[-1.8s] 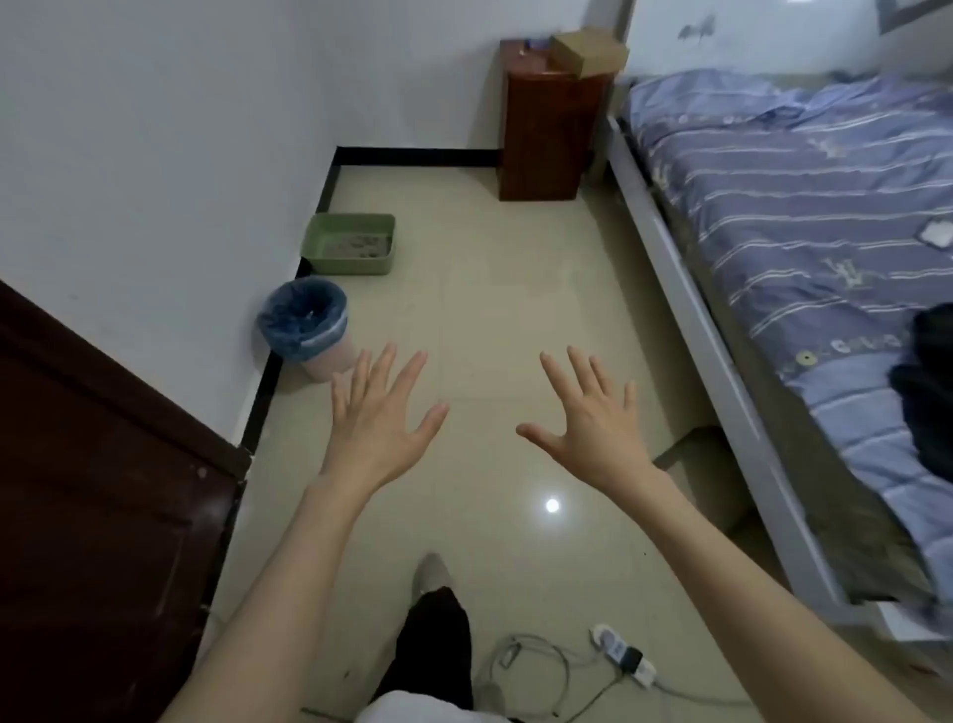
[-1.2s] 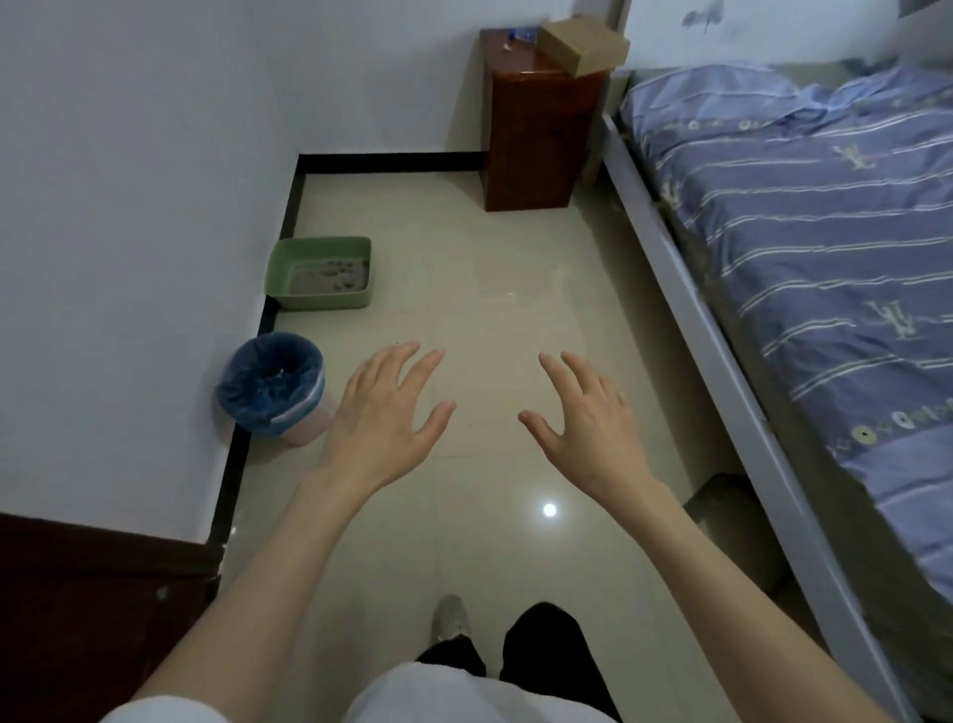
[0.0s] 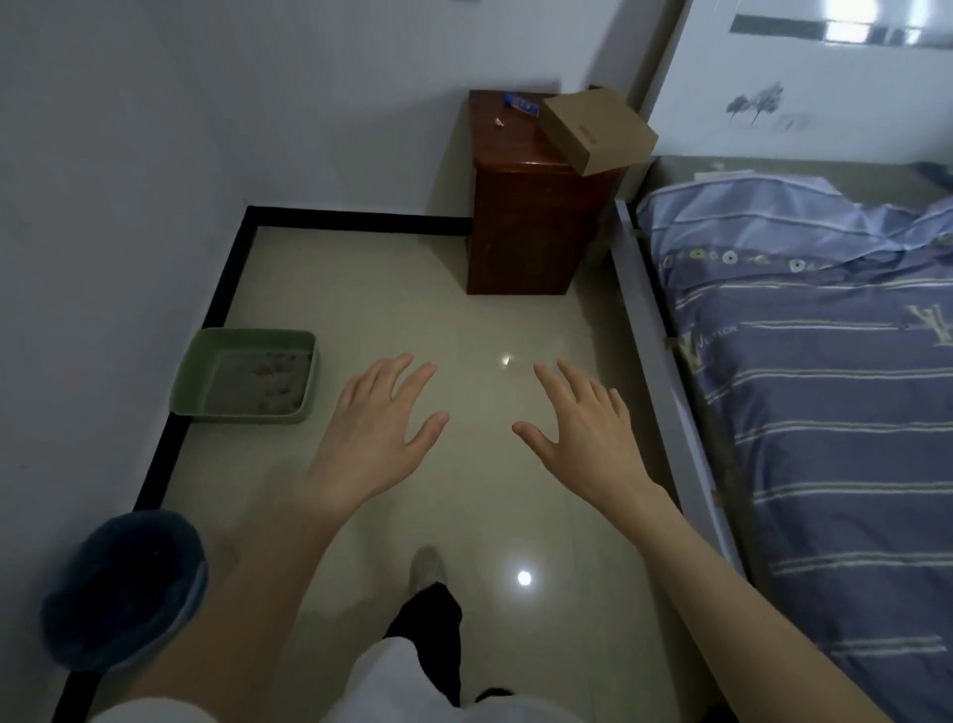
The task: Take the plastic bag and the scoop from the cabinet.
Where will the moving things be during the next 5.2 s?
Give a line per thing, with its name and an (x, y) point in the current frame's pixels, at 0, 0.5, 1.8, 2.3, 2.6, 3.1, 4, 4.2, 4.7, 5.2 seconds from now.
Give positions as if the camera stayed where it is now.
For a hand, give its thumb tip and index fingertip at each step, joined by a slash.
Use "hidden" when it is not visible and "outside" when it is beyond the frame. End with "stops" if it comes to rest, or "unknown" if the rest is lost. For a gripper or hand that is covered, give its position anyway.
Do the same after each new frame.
red-brown wooden cabinet door: (526, 246) (526, 246) (526, 246) (501, 250) (504, 251) (510, 262) (565, 283) (576, 286) (596, 284) (604, 273)
left hand: (442, 413)/(425, 370) (492, 227)/(476, 215) (474, 201)/(468, 197) (486, 211)/(477, 201) (486, 221)/(475, 205) (491, 225)/(482, 227) (547, 287)/(544, 286) (572, 296)/(572, 289) (583, 290)/(574, 294) (532, 259)/(529, 252)
right hand: (515, 417)/(537, 356) (546, 236)/(566, 200) (500, 164)/(505, 150) (507, 183)/(506, 152) (508, 183)/(506, 152) (506, 184)/(506, 152) (552, 265)/(562, 251) (571, 275)/(579, 258) (608, 283)/(618, 266) (582, 265)/(589, 251)

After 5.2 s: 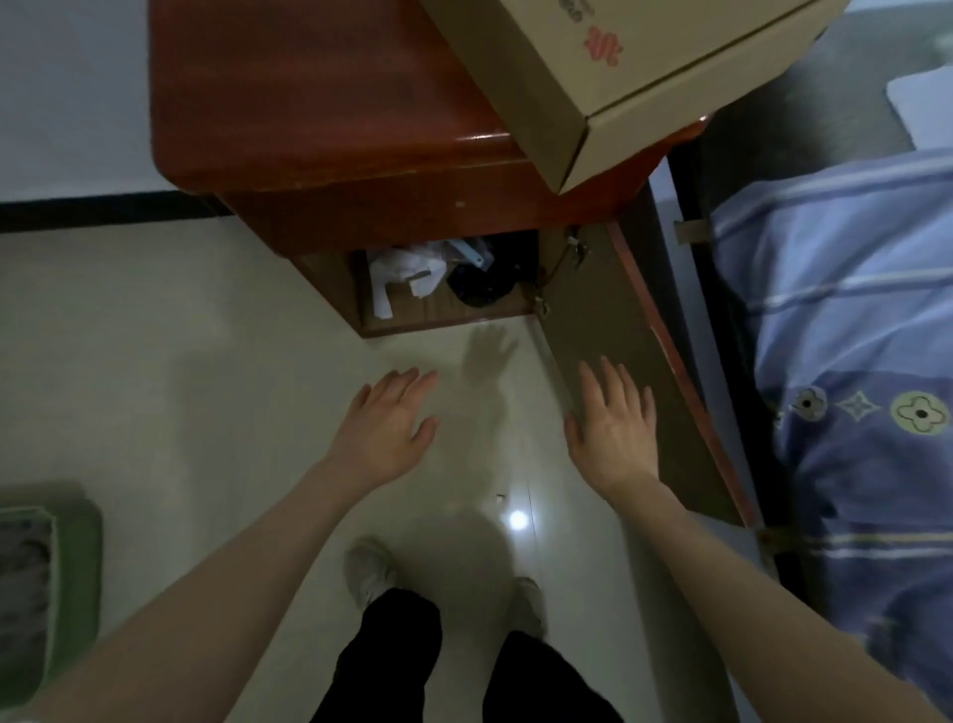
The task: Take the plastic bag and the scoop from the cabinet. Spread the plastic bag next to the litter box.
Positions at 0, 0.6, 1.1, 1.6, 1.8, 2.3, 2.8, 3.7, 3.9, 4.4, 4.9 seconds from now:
clear plastic bag with red print: (442, 253) (442, 253) (419, 264) (416, 289) (401, 330) (6, 668) outside outside outside outside outside
light blue plastic scoop: (469, 250) (469, 250) (437, 259) (445, 283) (436, 302) (146, 459) outside (78, 563) (81, 556) outside outside
left hand: (436, 414)/(431, 367) (424, 303)/(417, 283) (397, 268)/(382, 258) (394, 282)/(394, 281) (396, 325)/(398, 325) (108, 598)/(117, 605) outside outside outside outside outside
right hand: (569, 411)/(585, 359) (468, 267)/(473, 248) (470, 291)/(474, 278) (478, 312)/(480, 302) (481, 344)/(484, 330) (342, 463)/(344, 437) (47, 679)/(66, 649) (160, 542)/(172, 521) (154, 539)/(170, 520) outside outside

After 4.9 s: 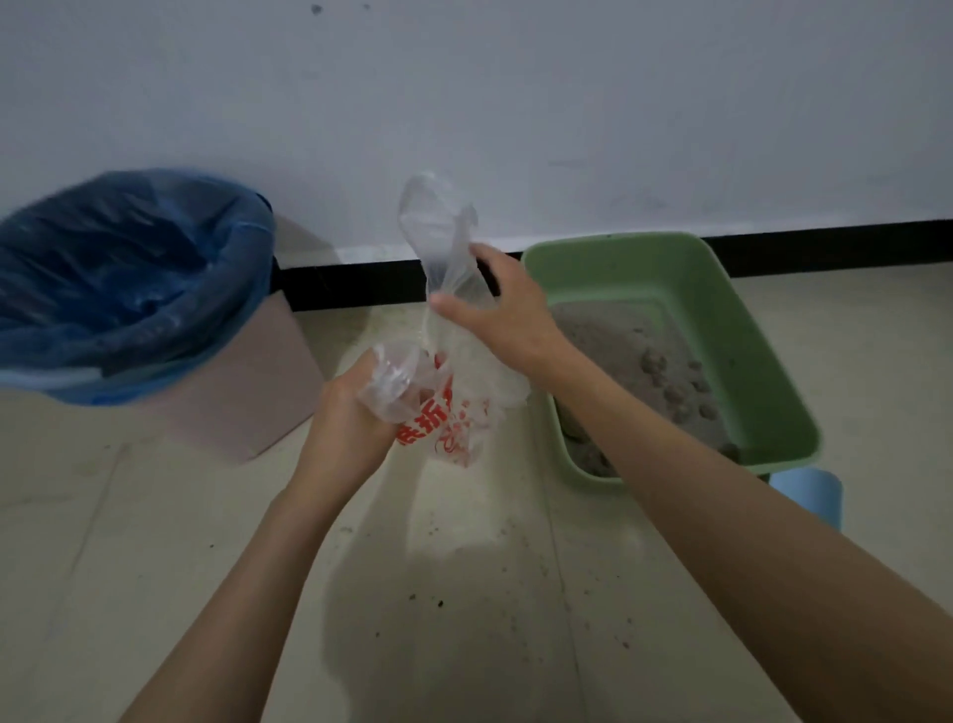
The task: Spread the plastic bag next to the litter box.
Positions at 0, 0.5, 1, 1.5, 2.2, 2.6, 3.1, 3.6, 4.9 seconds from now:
clear plastic bag with red print: (444, 358) (436, 388) (369, 401) (401, 380) (435, 384) (415, 405) (398, 388) (451, 427) (426, 438)
left hand: (437, 377)/(440, 369) (328, 379)/(325, 378) (285, 356)/(288, 361) (343, 326)/(345, 334) (354, 365)/(364, 368) (291, 438)/(335, 394) (214, 345)/(275, 330) (356, 432)/(328, 472) (301, 424)/(307, 421)
right hand: (418, 297)/(470, 242) (551, 332)/(531, 333) (531, 342)/(552, 291) (525, 365)/(520, 379) (531, 315)/(511, 326) (565, 338)/(563, 341) (553, 339)/(553, 371) (567, 367)/(549, 375) (514, 403)/(518, 405)

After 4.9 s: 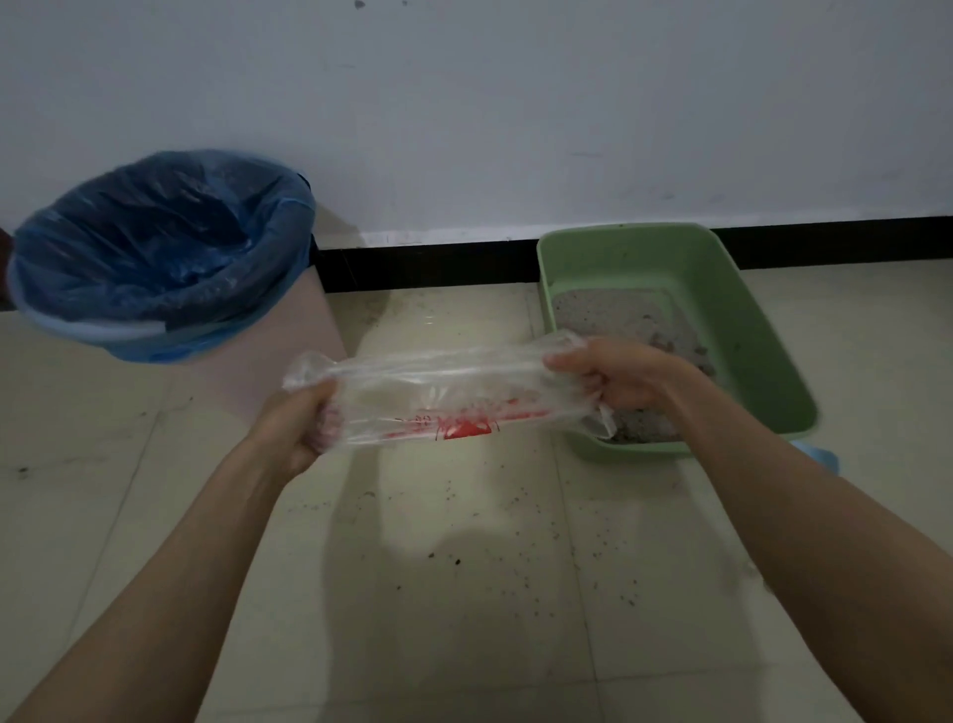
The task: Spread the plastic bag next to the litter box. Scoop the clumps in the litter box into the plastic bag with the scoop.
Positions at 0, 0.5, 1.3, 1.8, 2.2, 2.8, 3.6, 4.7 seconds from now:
clear plastic bag with red print: (454, 398) (454, 409) (413, 436) (423, 427) (441, 396) (448, 413) (434, 399) (434, 399)
light blue plastic scoop: (817, 458) (817, 458) (817, 458) (817, 458) (817, 458) (817, 458) (817, 458) (727, 361)
left hand: (338, 386)/(343, 383) (364, 376)/(359, 425) (445, 502)/(442, 441) (413, 514)/(422, 498) (406, 441)/(427, 429) (432, 410)/(433, 403) (636, 433)/(611, 410) (579, 389)/(559, 347)
right hand: (535, 368)/(537, 375) (519, 331)/(549, 367) (471, 419)/(459, 415) (468, 420)/(455, 377) (465, 430)/(464, 400) (473, 416)/(471, 397) (812, 499)/(845, 558) (764, 364)/(768, 375)

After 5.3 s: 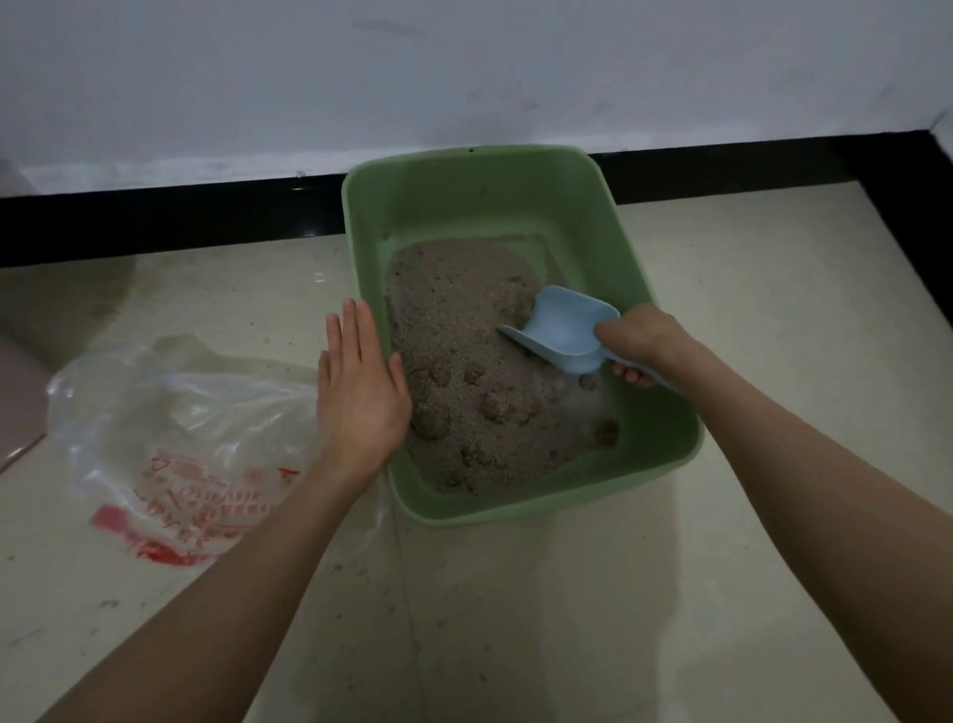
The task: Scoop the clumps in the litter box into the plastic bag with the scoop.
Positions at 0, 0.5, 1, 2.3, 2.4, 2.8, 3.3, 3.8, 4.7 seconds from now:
light blue plastic scoop: (570, 331) (510, 299) (509, 282) (434, 283) (429, 281) (411, 289) (439, 300) (483, 286) (249, 446)
green litter box: (514, 331) (508, 331) (512, 331) (508, 332) (507, 331) (506, 333) (508, 331) (514, 331) (485, 344)
round litter clump: (520, 304) (464, 286) (521, 312) (394, 317) (392, 317) (393, 322) (400, 325) (428, 277) (244, 447)
left hand: (393, 348)/(354, 299) (390, 348)/(354, 299) (393, 348)/(354, 301) (372, 359)/(348, 302) (373, 358)/(349, 301) (372, 359)/(348, 303) (375, 355)/(349, 302) (373, 351)/(349, 298) (127, 501)/(59, 484)
right hand: (612, 337)/(611, 361) (557, 317)/(558, 325) (564, 311)/(556, 324) (475, 247)/(490, 263) (470, 242)/(484, 255) (448, 252)/(456, 265) (487, 271)/(504, 294) (537, 291)/(541, 323) (303, 416)/(323, 442)

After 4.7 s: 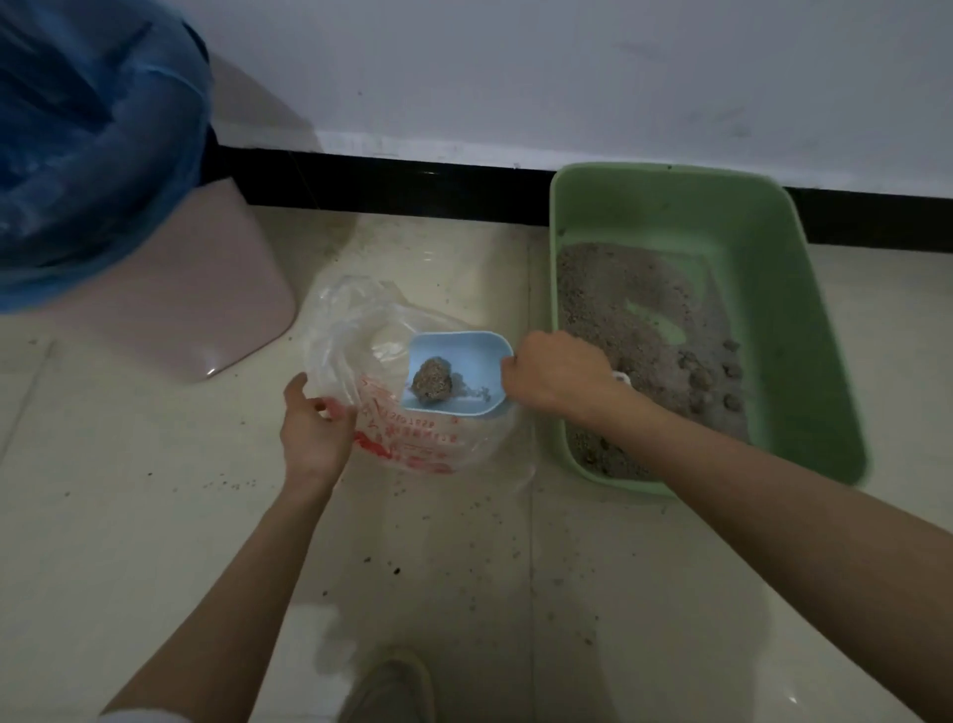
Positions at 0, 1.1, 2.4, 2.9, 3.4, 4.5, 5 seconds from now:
light blue plastic scoop: (465, 373) (765, 346) (640, 342) (629, 309) (614, 283) (647, 312) (695, 282)
green litter box: (697, 328) (718, 331) (720, 323) (717, 320) (715, 320) (725, 325) (720, 336)
round litter clump: (432, 380) (399, 374) stops
large oblong litter clump: (577, 390) (577, 390) (582, 327) (585, 311) (585, 307) (599, 303) (640, 262)
left hand: (346, 397)/(300, 372) (594, 326)/(571, 281) (573, 321)/(544, 284) (576, 322)/(546, 282) (575, 323)/(547, 283) (557, 328)/(547, 282) (560, 328)/(547, 285)
right hand: (509, 359)/(529, 382) (826, 357)/(835, 378) (691, 341)/(706, 368) (670, 293)/(694, 321) (648, 252)/(677, 268) (698, 329)/(708, 356) (751, 322)/(747, 351)

